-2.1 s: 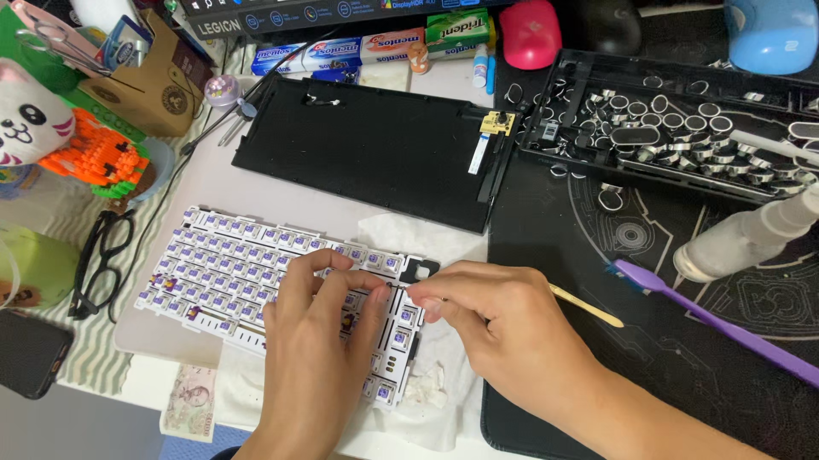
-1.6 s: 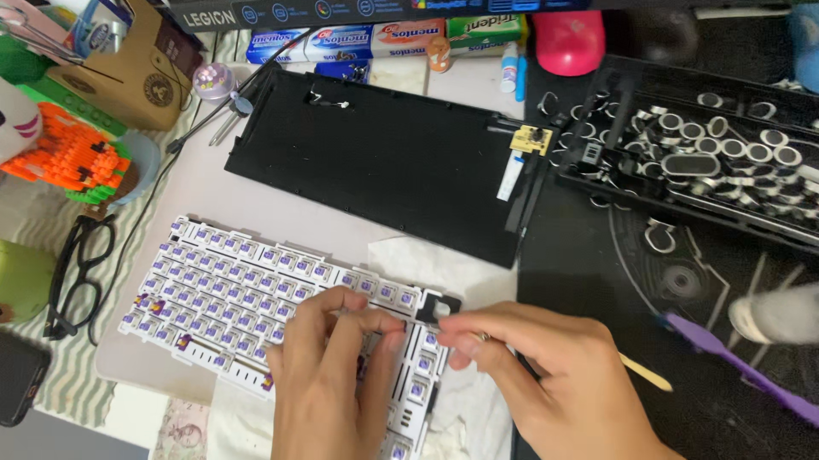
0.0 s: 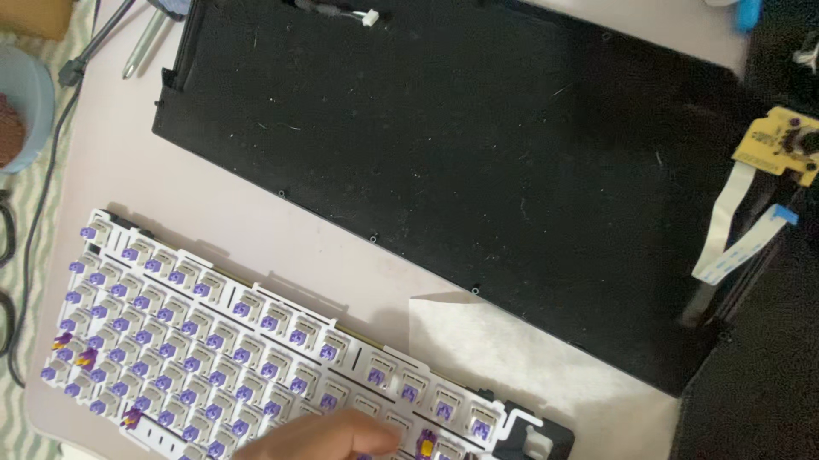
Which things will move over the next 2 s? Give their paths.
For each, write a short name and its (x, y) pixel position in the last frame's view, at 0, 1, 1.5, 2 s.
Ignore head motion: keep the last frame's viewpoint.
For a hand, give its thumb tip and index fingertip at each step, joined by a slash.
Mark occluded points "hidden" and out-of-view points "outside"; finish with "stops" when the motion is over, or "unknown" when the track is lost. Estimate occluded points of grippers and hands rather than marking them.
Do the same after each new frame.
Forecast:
left hand: outside/(407, 439) (485, 458)/(457, 425) (452, 440)/(440, 406) outside/(466, 442)
right hand: (497, 194)/(493, 184) (766, 324)/(734, 303) unknown

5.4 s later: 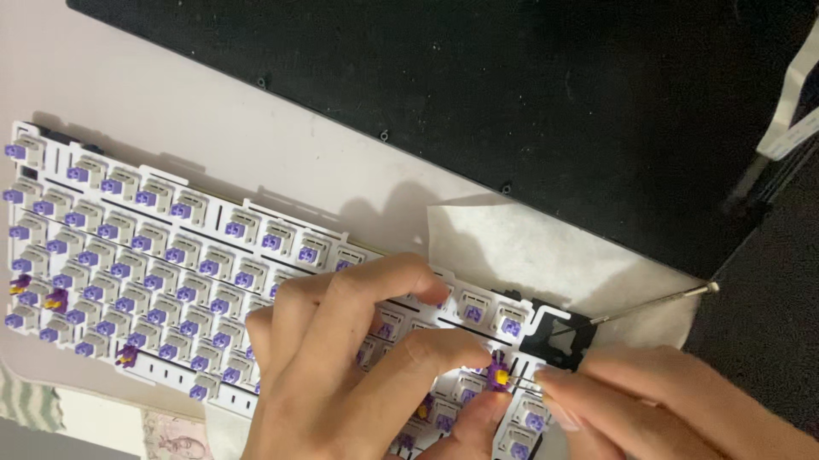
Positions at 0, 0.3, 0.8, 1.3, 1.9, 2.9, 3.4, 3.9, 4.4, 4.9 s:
gold metal tweezers: hidden (522, 395) (518, 410) hidden hidden hidden (524, 404) (527, 393) (521, 371) (515, 367)
left hand: (501, 378)/(485, 369) (499, 362)/(480, 373) (515, 367)/(481, 355) (531, 363)/(494, 333) (534, 351)/(497, 292) (560, 350)/(493, 310) (542, 356)/(477, 319) (520, 398)/(486, 300) (438, 380)/(440, 338) (420, 371)/(394, 381)

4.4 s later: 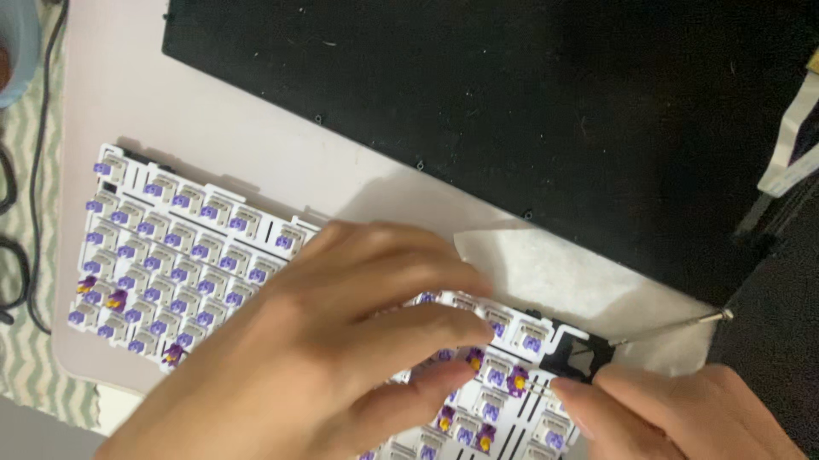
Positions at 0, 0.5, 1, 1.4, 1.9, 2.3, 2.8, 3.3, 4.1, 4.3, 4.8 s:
gold metal tweezers: (545, 390) (541, 379) (541, 384) hidden hidden hidden hidden (531, 391) (561, 393) (543, 391) (544, 367)
left hand: (475, 373)/(478, 334) (458, 364)/(435, 372) (479, 374)/(453, 354) (476, 366)/(502, 298) (489, 358)/(508, 295) (490, 364)/(508, 309) (491, 370)/(506, 330) (480, 393)/(477, 349) (422, 378)/(400, 395) (388, 347)/(372, 399) (439, 377)/(401, 406)
right hand: (593, 407)/(563, 390) (578, 416)/(560, 376) (579, 409)/(583, 410) (697, 371)/(739, 385) (726, 355)/(746, 356) (673, 314)/(682, 308) (619, 282)/(619, 269) (570, 356)/(554, 317) (529, 396)/(529, 370) (517, 390)/(521, 381) (520, 373)/(542, 374)

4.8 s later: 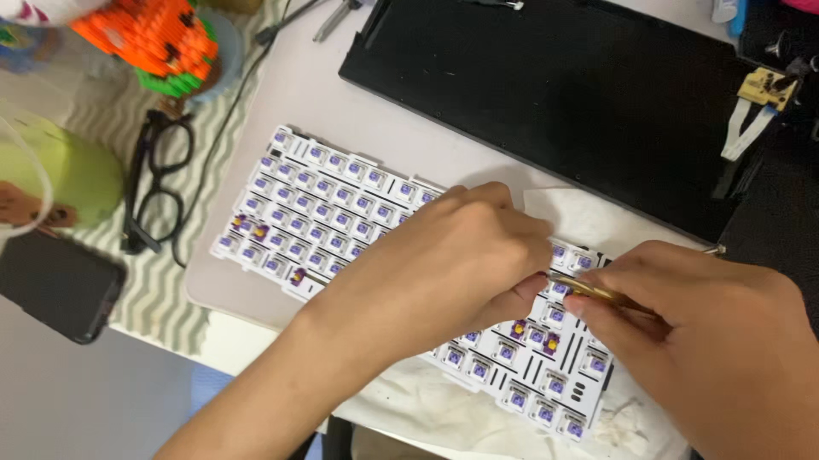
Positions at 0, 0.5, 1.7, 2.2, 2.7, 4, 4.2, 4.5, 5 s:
gold metal tweezers: (594, 293) (622, 301) (601, 296) (600, 301) (602, 299) (597, 301) (598, 301) (599, 304) (594, 308)
left hand: (520, 283)/(496, 293) (554, 300)/(543, 286) (567, 312)/(582, 291) (572, 304)/(581, 285) (573, 302)/(577, 285) (572, 302)/(585, 286) stops
right hand: (575, 298)/(591, 302) (588, 313)/(583, 282) (629, 307)/(609, 289) (627, 305)/(605, 307) (626, 304)/(605, 303) (635, 337)/(620, 305) (641, 323)/(612, 301) (634, 315)/(596, 303) (632, 333)/(605, 305)

